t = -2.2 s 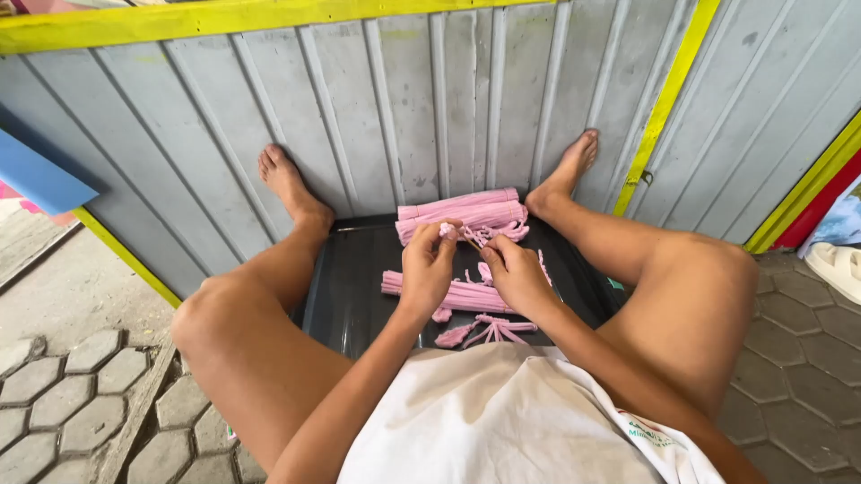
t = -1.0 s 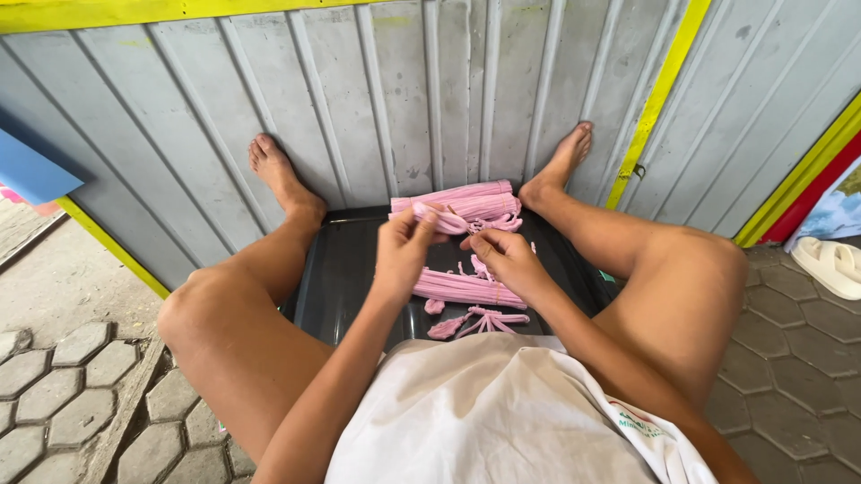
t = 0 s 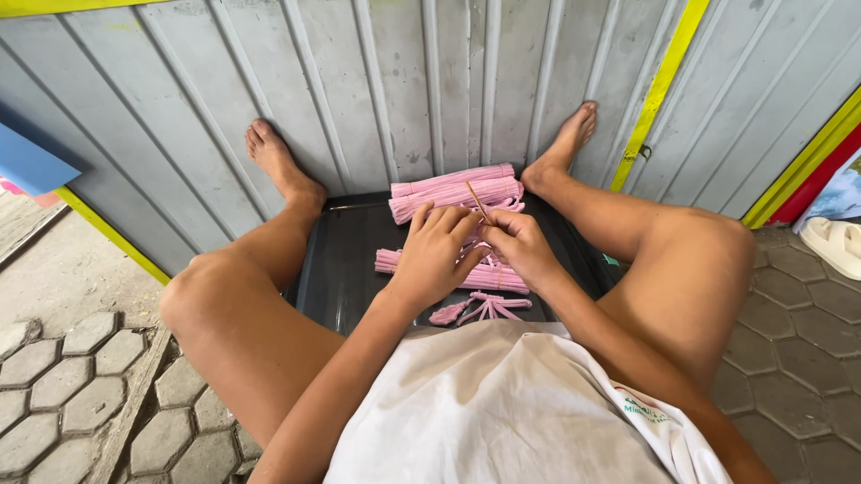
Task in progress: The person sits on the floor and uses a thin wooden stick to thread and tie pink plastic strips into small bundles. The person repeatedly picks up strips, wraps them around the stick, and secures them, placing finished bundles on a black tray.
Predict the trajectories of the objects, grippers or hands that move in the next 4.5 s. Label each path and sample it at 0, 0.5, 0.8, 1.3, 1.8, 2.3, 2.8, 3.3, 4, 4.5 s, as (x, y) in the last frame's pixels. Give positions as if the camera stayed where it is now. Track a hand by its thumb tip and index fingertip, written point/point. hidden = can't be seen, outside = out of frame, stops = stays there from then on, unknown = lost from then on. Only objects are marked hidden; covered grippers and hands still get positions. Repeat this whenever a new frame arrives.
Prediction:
thin wooden stick: (479, 204) (473, 211) (470, 215) (465, 224) (488, 212) (492, 206) (467, 226) (456, 231) hidden hidden
small folded bunch of pink strips: (471, 237) (471, 238) (474, 243) (476, 244) (478, 246) (481, 248) (450, 221) (443, 224) (447, 236) (440, 245)
left hand: (486, 250)/(482, 219) (472, 251)/(475, 238) (473, 253)/(472, 244) (470, 245)/(471, 254) (476, 248)/(468, 257) (482, 238)/(477, 257) (445, 203)/(458, 194) (436, 210)/(448, 208) (428, 219)/(432, 228) (431, 233)/(443, 236)
right hand: (479, 229)/(480, 236) (476, 235)/(477, 244) (478, 238)/(479, 249) (473, 236)/(477, 250) (476, 235)/(483, 250) (475, 231)/(478, 249) (457, 236)/(456, 235) (445, 245)/(456, 243) (484, 214)/(474, 232) (475, 267)/(475, 259)

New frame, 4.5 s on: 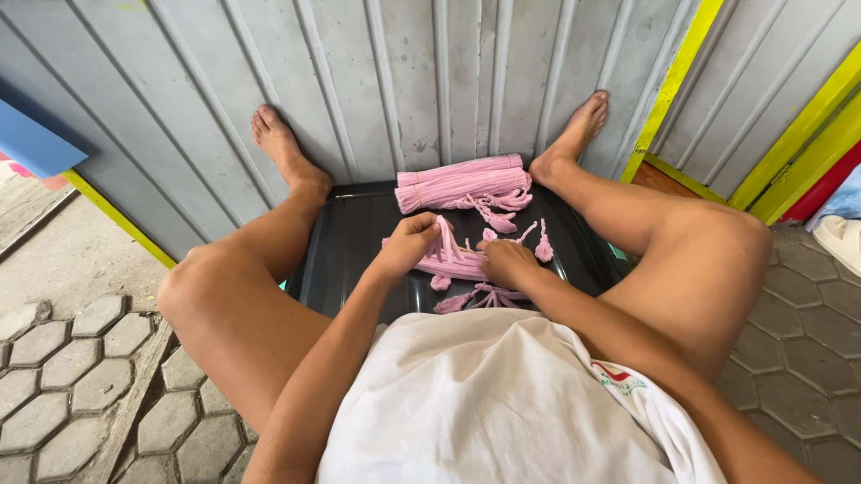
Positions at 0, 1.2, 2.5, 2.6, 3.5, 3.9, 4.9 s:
small folded bunch of pink strips: (447, 239) (449, 299) (437, 245) (441, 239) (463, 247) (469, 245) (472, 246)
long pink strip: hidden (489, 169) (448, 159) (408, 202) (423, 216) stops
left hand: (437, 226)/(450, 230) (448, 287)/(450, 291) (434, 222)/(444, 226) (434, 216)/(446, 220) (471, 225)/(482, 233) (478, 226)/(489, 229) (480, 223)/(495, 227)
right hand: (481, 262)/(481, 253) (505, 199)/(502, 200) (485, 214)/(484, 220) (464, 236)/(465, 237) (477, 221)/(465, 217) (480, 220)/(470, 212) (476, 224)/(468, 220)

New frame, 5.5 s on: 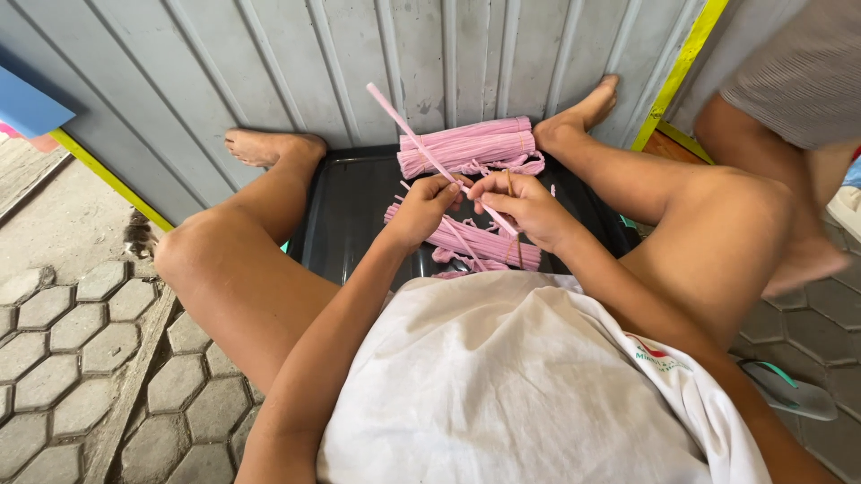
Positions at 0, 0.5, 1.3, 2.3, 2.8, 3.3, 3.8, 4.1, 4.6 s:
thin wooden stick: (518, 245) (541, 197) (545, 202) (533, 176) (532, 174) (560, 160) (591, 144) (581, 167) (565, 205)
small folded bunch of pink strips: (455, 199) (452, 194) (422, 207) hidden hidden hidden hidden hidden hidden
long pink strip: (443, 171) (444, 170) (426, 186) (486, 190) (482, 192) (500, 185) (538, 159) (454, 153) (525, 179)
left hand: (458, 186)/(469, 193) (453, 183)/(463, 179) (420, 184)/(431, 183) (477, 212)/(464, 226) (493, 223)/(470, 211) (485, 215)/(473, 199) (504, 185)/(493, 201) (441, 180)/(437, 201) (472, 201)/(470, 211)
right hand: (486, 202)/(472, 192) (518, 158)/(507, 158) (526, 156)/(515, 157) (505, 173)/(505, 158) (508, 171)/(509, 168) (554, 148)/(551, 152) (594, 121)/(596, 127) (504, 173)/(511, 158) (495, 203)/(480, 196)

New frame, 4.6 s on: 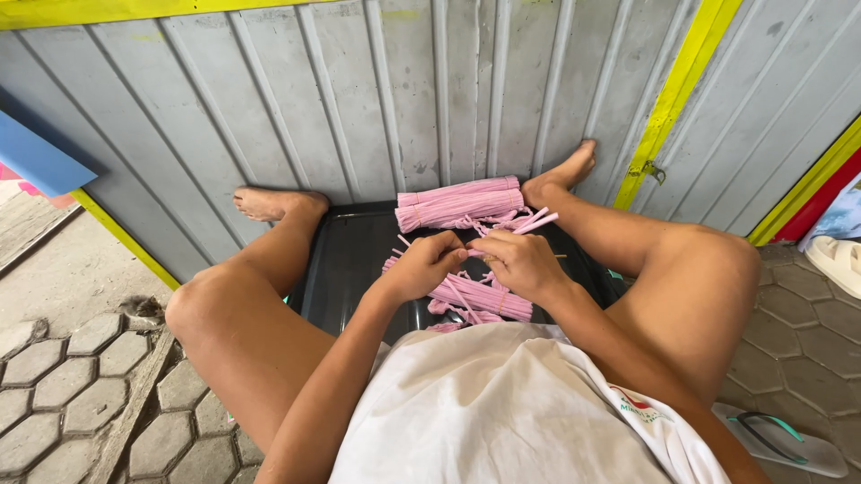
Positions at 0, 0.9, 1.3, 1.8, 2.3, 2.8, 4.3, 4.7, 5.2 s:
thin wooden stick: (549, 255) hidden hidden (531, 262) hidden hidden (559, 266) (555, 267) hidden
small folded bunch of pink strips: hidden hidden hidden hidden (450, 281) (470, 265) hidden hidden (449, 292)
long pink strip: (511, 233) (516, 235) (518, 236) (512, 227) (512, 231) (533, 252) (482, 262) (485, 252) (488, 243)
left hand: (463, 253)/(462, 262) (458, 262)/(462, 261) (460, 253)/(462, 257) (466, 269)/(463, 265) (458, 258)/(457, 274) (474, 264)/(473, 259) (462, 284)/(459, 282) (472, 305)/(471, 299) (471, 273)/(469, 269)
right hand: (485, 255)/(471, 248) (473, 257)/(473, 267) (473, 257)/(470, 252) (470, 264)/(471, 264) (474, 268)/(474, 262) (480, 260)/(480, 255) (491, 258)/(492, 256) (488, 272)/(485, 273) (492, 248)/(486, 230)

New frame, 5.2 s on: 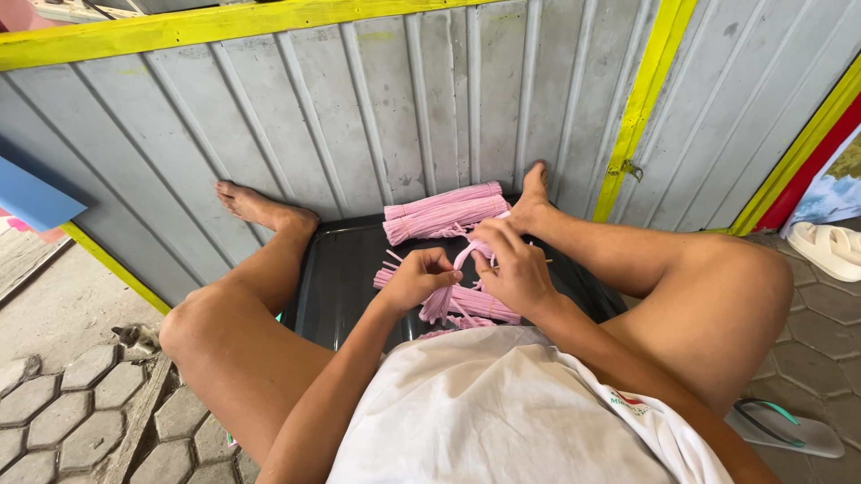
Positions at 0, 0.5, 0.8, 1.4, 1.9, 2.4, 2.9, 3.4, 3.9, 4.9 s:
thin wooden stick: hidden hidden hidden (492, 307) (469, 289) (448, 271) (487, 226) (479, 229) (475, 230) (467, 231)
small folded bunch of pink strips: (439, 298) (438, 297) (405, 253) (387, 248) (368, 245) (390, 252) (401, 255) (411, 263) (424, 269) (408, 254)
long pink strip: (472, 247) (465, 244) (414, 230) (392, 224) (356, 216) (383, 226) (406, 227) (421, 237) (442, 249) (408, 221)
left hand: (458, 278)/(456, 275) (461, 278)/(457, 273) (415, 224)/(410, 231) (381, 216)/(383, 217) (357, 212)/(349, 209) (380, 220)/(386, 221) (400, 225)/(401, 218) (419, 235)/(418, 231) (440, 242)/(437, 241) (415, 215)/(415, 228)
right hand: (475, 251)/(468, 235) (488, 239)/(482, 228) (468, 259)/(462, 260) (462, 256)/(448, 262) (437, 329)/(439, 343) (449, 284)/(442, 302) (489, 246)/(477, 231) (482, 245)/(466, 245) (465, 266)/(449, 255) (471, 259)/(466, 270)

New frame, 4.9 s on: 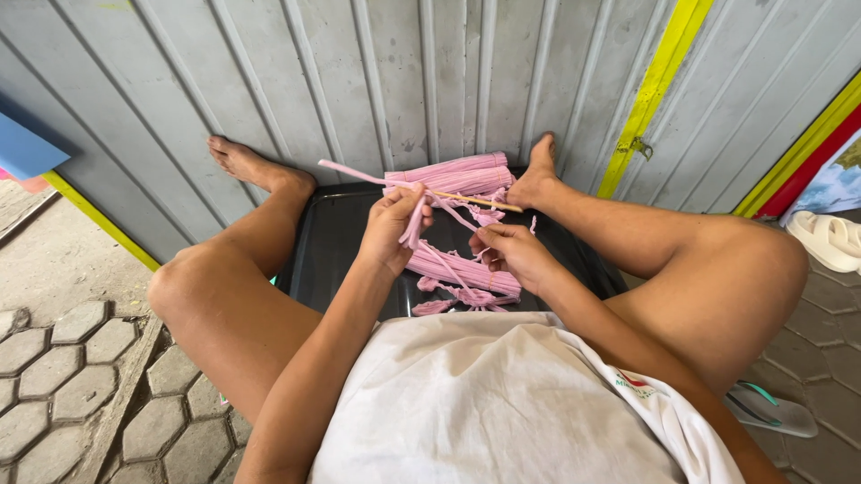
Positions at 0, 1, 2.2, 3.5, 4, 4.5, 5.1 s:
thin wooden stick: (476, 202) (483, 215) (482, 199) (490, 184) (483, 200) (489, 173) hidden
small folded bunch of pink strips: (413, 223) (405, 223) (405, 218) (418, 216) (450, 203) (444, 198) (500, 247)
long pink strip: (414, 188) (406, 174) (401, 160) (401, 159) (431, 175) (414, 199) (495, 273)
left hand: (422, 182)/(422, 196) (425, 179)/(417, 198) (418, 162)/(413, 187) (425, 161)/(420, 182) (453, 189)/(442, 207) (458, 192)/(458, 195) (496, 236)/(490, 244)
right hand: (477, 231)/(471, 242) (456, 217)/(458, 222) (446, 231)/(448, 232) (475, 212)/(475, 214) (490, 196)/(499, 206) (512, 194)/(499, 212) (519, 187)/(497, 175)

